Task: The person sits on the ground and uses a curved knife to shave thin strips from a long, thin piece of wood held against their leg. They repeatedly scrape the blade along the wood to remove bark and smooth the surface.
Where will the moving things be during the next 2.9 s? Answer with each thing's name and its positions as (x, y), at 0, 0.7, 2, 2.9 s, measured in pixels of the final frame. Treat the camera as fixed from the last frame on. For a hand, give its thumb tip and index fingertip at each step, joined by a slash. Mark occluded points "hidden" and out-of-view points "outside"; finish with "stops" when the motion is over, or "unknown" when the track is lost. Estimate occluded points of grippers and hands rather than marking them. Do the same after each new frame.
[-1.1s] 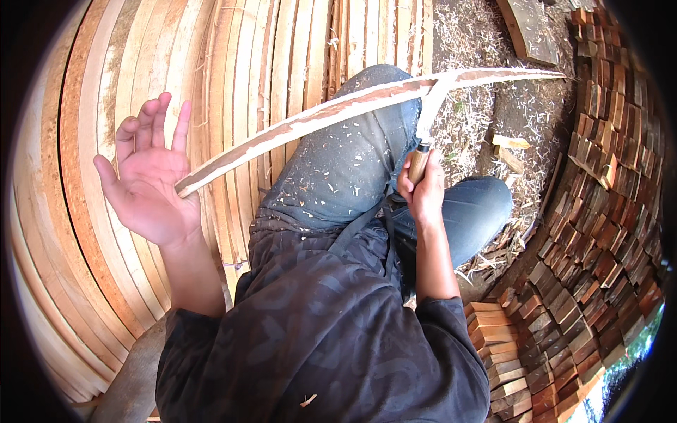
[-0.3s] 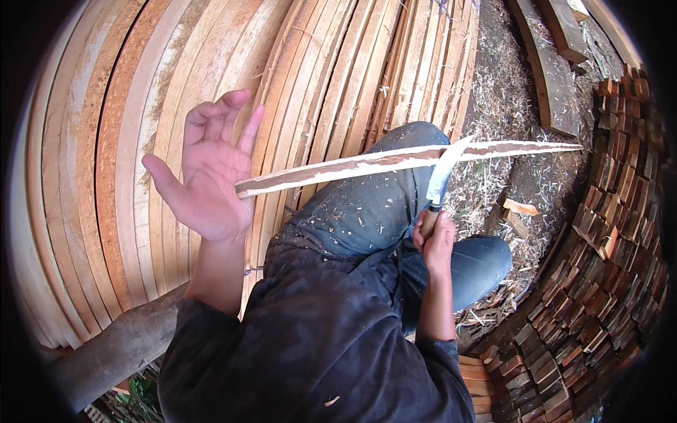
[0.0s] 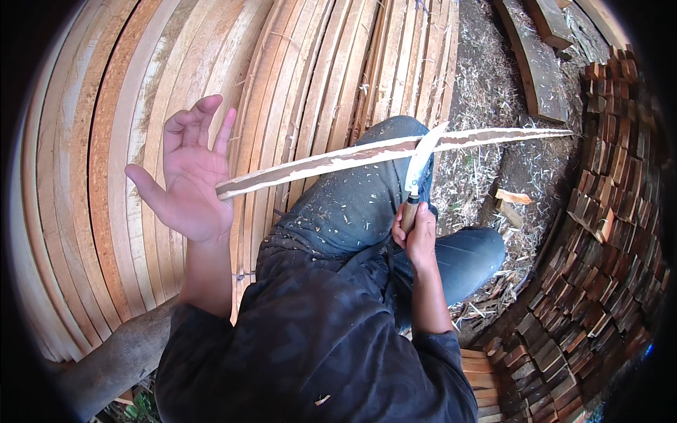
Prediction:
long thin wooden stick with bark: (376, 151) (407, 147) (385, 149) (405, 161)
curved knife with wooden handle: (414, 182) (395, 182) (363, 204) (412, 185)
right hand: (431, 198)/(403, 213) (421, 196)/(397, 212) (407, 211)/(383, 225) (426, 209)/(400, 220)

